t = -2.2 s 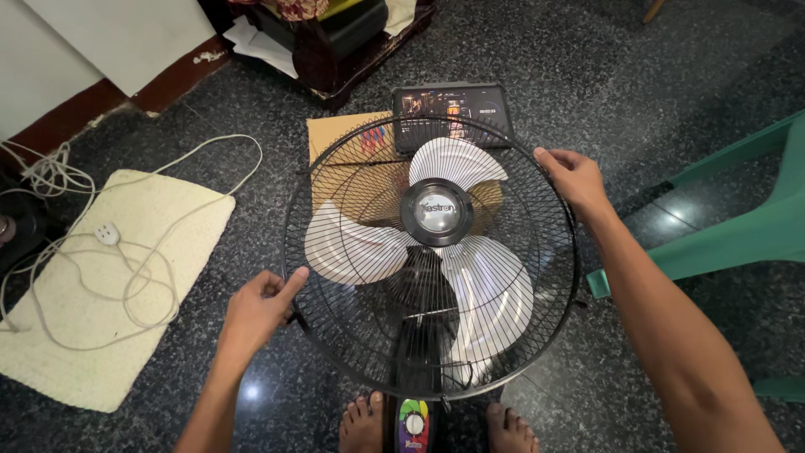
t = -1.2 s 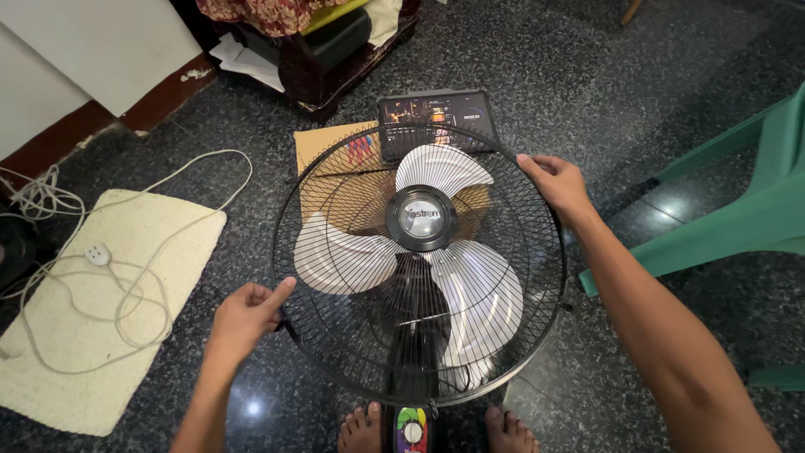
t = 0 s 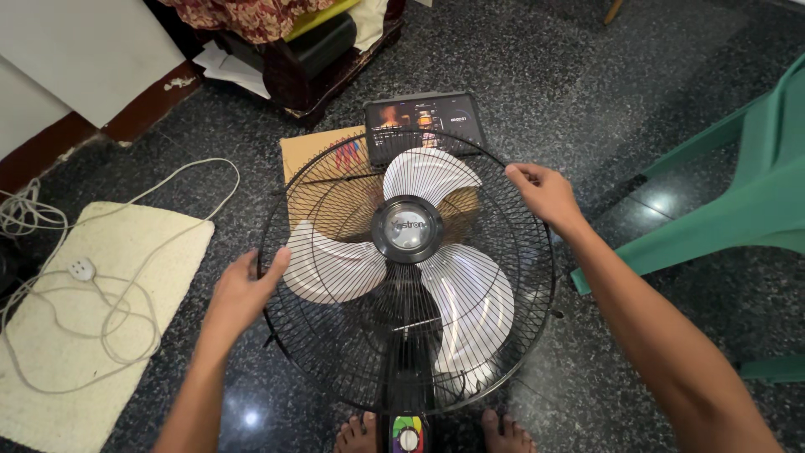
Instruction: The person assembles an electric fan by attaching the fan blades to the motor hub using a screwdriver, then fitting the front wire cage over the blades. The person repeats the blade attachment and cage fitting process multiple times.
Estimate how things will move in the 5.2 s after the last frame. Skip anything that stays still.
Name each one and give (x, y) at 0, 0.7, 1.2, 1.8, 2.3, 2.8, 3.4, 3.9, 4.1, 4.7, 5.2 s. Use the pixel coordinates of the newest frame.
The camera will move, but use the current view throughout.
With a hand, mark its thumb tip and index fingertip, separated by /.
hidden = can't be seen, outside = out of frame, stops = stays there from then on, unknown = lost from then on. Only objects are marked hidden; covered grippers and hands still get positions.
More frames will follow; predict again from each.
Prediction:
left hand: (289, 253)/(249, 250) (364, 207)/(359, 150) (518, 159)/(514, 156) (520, 153)/(507, 162) (531, 305)/(535, 249) (521, 410)/(540, 319) (513, 410)/(539, 328) (512, 396)/(532, 338) (512, 396)/(531, 340) outside/(429, 366) (419, 448)/(422, 371)
right hand: (509, 171)/(515, 169) (534, 186)/(525, 170) (536, 191)/(529, 168) (542, 189)/(524, 168) (577, 279)/(549, 265) (579, 320)/(551, 299) (567, 298)/(548, 302) (561, 305)/(562, 285) (561, 303)/(561, 280) (541, 324)/(516, 314) (507, 326)/(485, 320)

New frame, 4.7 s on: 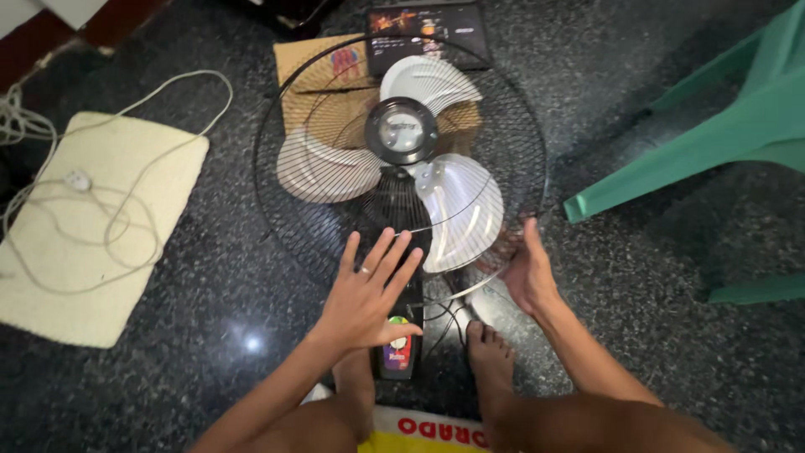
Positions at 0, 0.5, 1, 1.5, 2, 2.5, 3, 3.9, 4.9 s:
black wire front fan cage: (401, 154) (397, 154) (398, 146) (374, 144) (367, 149) (369, 148) (389, 143) (383, 146) (396, 153)
left hand: (421, 333)/(419, 249) (406, 326)/(411, 255) (414, 310)/(413, 249) (230, 210)/(219, 189) (234, 229)/(269, 206) (237, 235)/(258, 209) (212, 117)/(230, 107) (221, 78)/(249, 90) (355, 78)/(326, 33)
right hand: (529, 224)/(505, 219) (496, 223)/(474, 223) (495, 219)/(472, 219) (456, 204)/(466, 163) (301, 252)/(275, 174) (295, 256)/(267, 177) (322, 163)/(310, 94) (320, 140)/(305, 87) outside/(379, 5)

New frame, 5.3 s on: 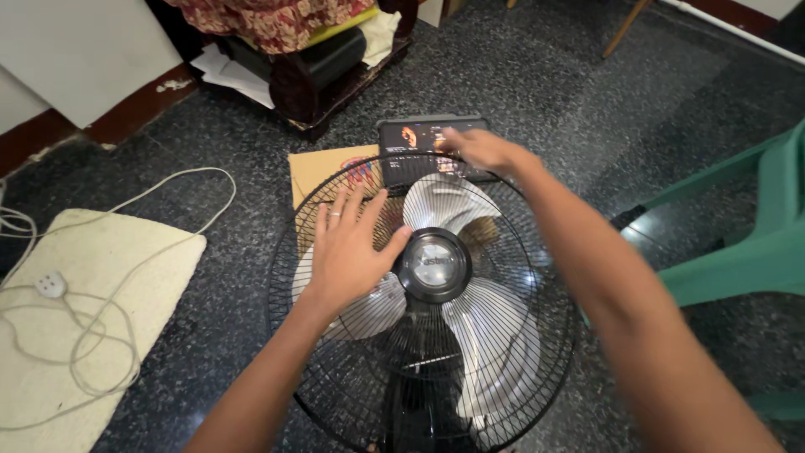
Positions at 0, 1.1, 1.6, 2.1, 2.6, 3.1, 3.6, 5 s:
left hand: (409, 233)/(380, 190) (462, 274)/(446, 227) (533, 291)/(519, 224) (527, 292)/(513, 227) (562, 418)/(565, 347) outside/(578, 367) (549, 450)/(575, 363) outside
right hand: (443, 131)/(437, 150) (536, 201)/(524, 200) (535, 199)/(538, 217) (560, 199)/(546, 206) (580, 361)/(571, 341) (577, 363)/(572, 344) (588, 361)/(587, 359) outside/(451, 410)

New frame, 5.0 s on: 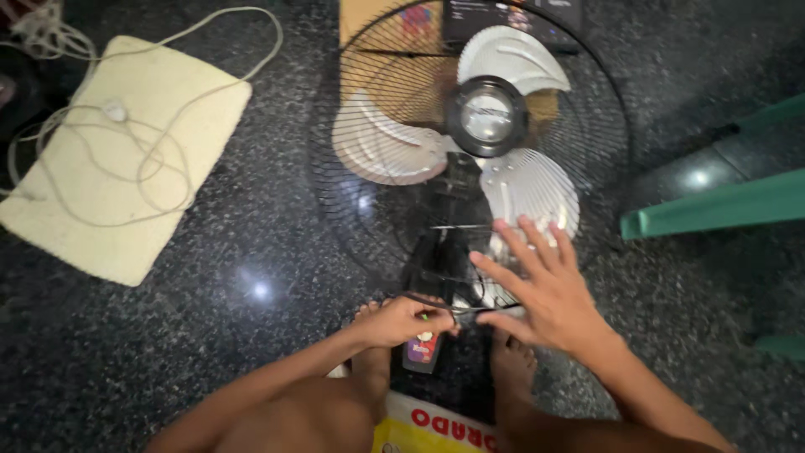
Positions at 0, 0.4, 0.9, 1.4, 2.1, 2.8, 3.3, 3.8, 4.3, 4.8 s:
black wire front fan cage: (482, 138) (478, 134) (454, 139) (448, 141) (465, 137) (471, 141) (475, 147) (471, 142) (497, 139) (573, 168)
left hand: (445, 324)/(451, 327) (337, 218)/(343, 236) (292, 186)/(308, 220) (301, 194)/(284, 220) (310, 34)/(324, 59) (342, 25)/(355, 36) (324, 27)/(339, 42) (324, 18)/(340, 33) outside outside
right hand: (483, 316)/(477, 256) (411, 259)/(422, 247) (310, 275)/(273, 182) (312, 269)/(266, 188) (365, 126)/(372, 52) (385, 123)/(393, 48) (631, 158)/(640, 146) (669, 159)/(645, 146) (712, 151)/(698, 132) (663, 187)/(626, 188)

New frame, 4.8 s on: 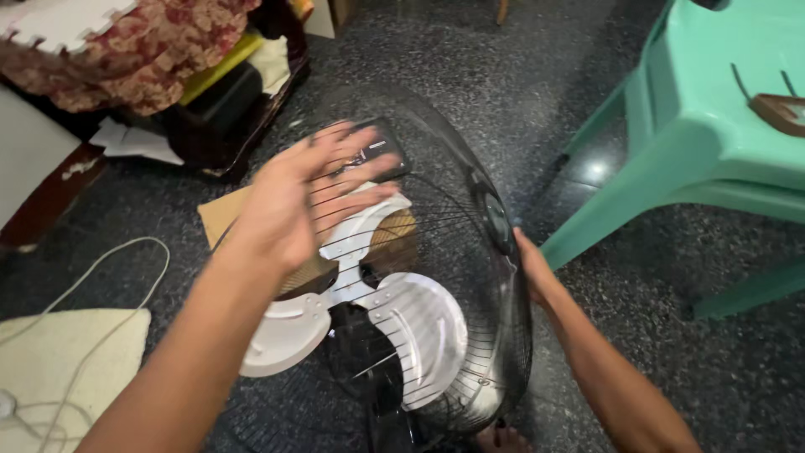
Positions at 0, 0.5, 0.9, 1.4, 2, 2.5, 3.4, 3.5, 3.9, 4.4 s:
black wire front fan cage: (434, 258) (513, 250) (520, 248) (520, 257) (523, 258) (515, 259) stops
left hand: (324, 134)/(347, 125) (570, 142)/(552, 132) (606, 143)/(580, 133) (540, 194)/(536, 174) (346, 287)/(340, 282) (313, 320)/(317, 311) (358, 303)/(355, 298) (356, 303)/(347, 302) (337, 292)/(322, 284) (353, 297)/(352, 286)
right hand: (516, 231)/(494, 242) (533, 238)/(506, 239) (636, 213)/(573, 202) (618, 211)/(618, 175) (613, 214)/(632, 185) (421, 315)/(418, 271) (412, 359)/(400, 337) (412, 353)/(400, 331) (393, 343)/(370, 303) (380, 330)/(375, 310)

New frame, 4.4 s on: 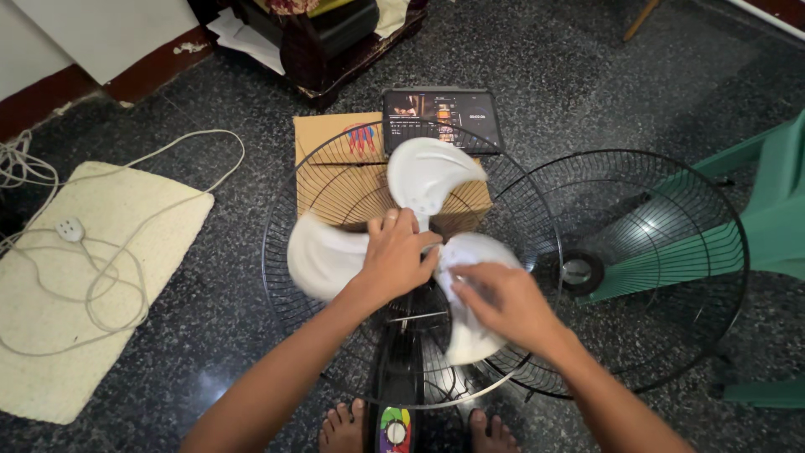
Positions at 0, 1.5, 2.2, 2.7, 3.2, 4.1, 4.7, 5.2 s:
black-handled screwdriver: (438, 315) (438, 315) (438, 315) (438, 315) (451, 311) (474, 281) stops
left hand: (436, 253)/(436, 243) (431, 265)/(422, 257) (418, 252)/(420, 219) (423, 247)/(402, 219) (413, 252)/(411, 246) (416, 254)/(420, 246) stops
right hand: (459, 292)/(456, 273) (454, 297)/(446, 272) (452, 288)/(453, 246) (450, 320)/(442, 301) (469, 324)/(456, 301) (484, 300)/(476, 276) stops

